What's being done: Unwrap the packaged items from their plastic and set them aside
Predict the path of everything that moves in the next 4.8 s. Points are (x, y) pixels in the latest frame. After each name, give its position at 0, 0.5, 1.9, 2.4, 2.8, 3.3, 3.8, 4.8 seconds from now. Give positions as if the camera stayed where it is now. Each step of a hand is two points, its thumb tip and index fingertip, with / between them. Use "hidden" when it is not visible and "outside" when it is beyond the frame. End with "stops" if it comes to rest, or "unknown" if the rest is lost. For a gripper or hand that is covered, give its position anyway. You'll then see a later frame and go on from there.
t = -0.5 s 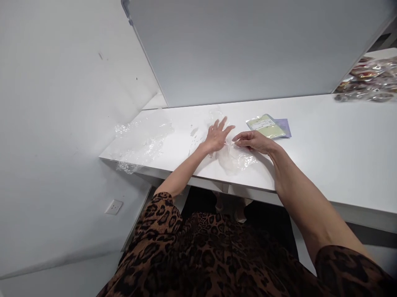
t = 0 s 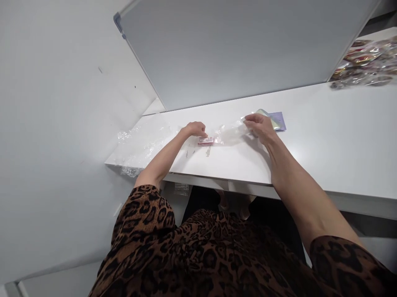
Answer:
clear plastic bag: (225, 134) (224, 150) (219, 148) (216, 145) (196, 142) (137, 142) (142, 145) (131, 145)
small red and white packets: (208, 142) (213, 142) (231, 135) (231, 136) (235, 133) (237, 134) (237, 133) (289, 127)
left hand: (206, 138)/(203, 132) (212, 138)/(207, 143) (207, 133)/(208, 136) (200, 135)/(201, 136) (180, 129)/(182, 131) (129, 143)/(128, 141) (161, 150)/(156, 144) (149, 147)/(146, 147)
right hand: (241, 123)/(245, 121) (224, 129)/(227, 129) (224, 138)/(231, 123) (228, 138)/(232, 130) (237, 135)/(239, 132) (237, 135)/(240, 131) (236, 135)/(240, 130) (286, 129)/(292, 126)

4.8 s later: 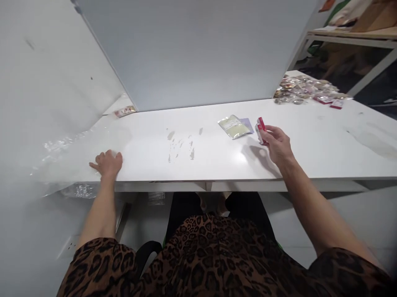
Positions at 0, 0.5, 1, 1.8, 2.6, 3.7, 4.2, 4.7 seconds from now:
small red and white packets: (261, 130) (275, 146) (306, 132) (317, 133) hidden hidden hidden hidden
green and purple sachets: (235, 127) (235, 127) (235, 127) (235, 127) (235, 127) (242, 124) (304, 114) (292, 81)
left hand: (118, 154)/(113, 154) (122, 152)/(110, 153) (119, 154)/(109, 154) (122, 151)/(109, 150) (169, 168)/(163, 159) (173, 165)/(167, 157) (170, 165)/(166, 158) (168, 168)/(168, 160)
right hand: (259, 132)/(261, 130) (272, 151)/(281, 150) (301, 136)/(307, 138) (315, 137)/(321, 137) (292, 88)/(291, 84) (245, 125)/(248, 123) (308, 115)/(311, 115) (296, 84)/(296, 83)

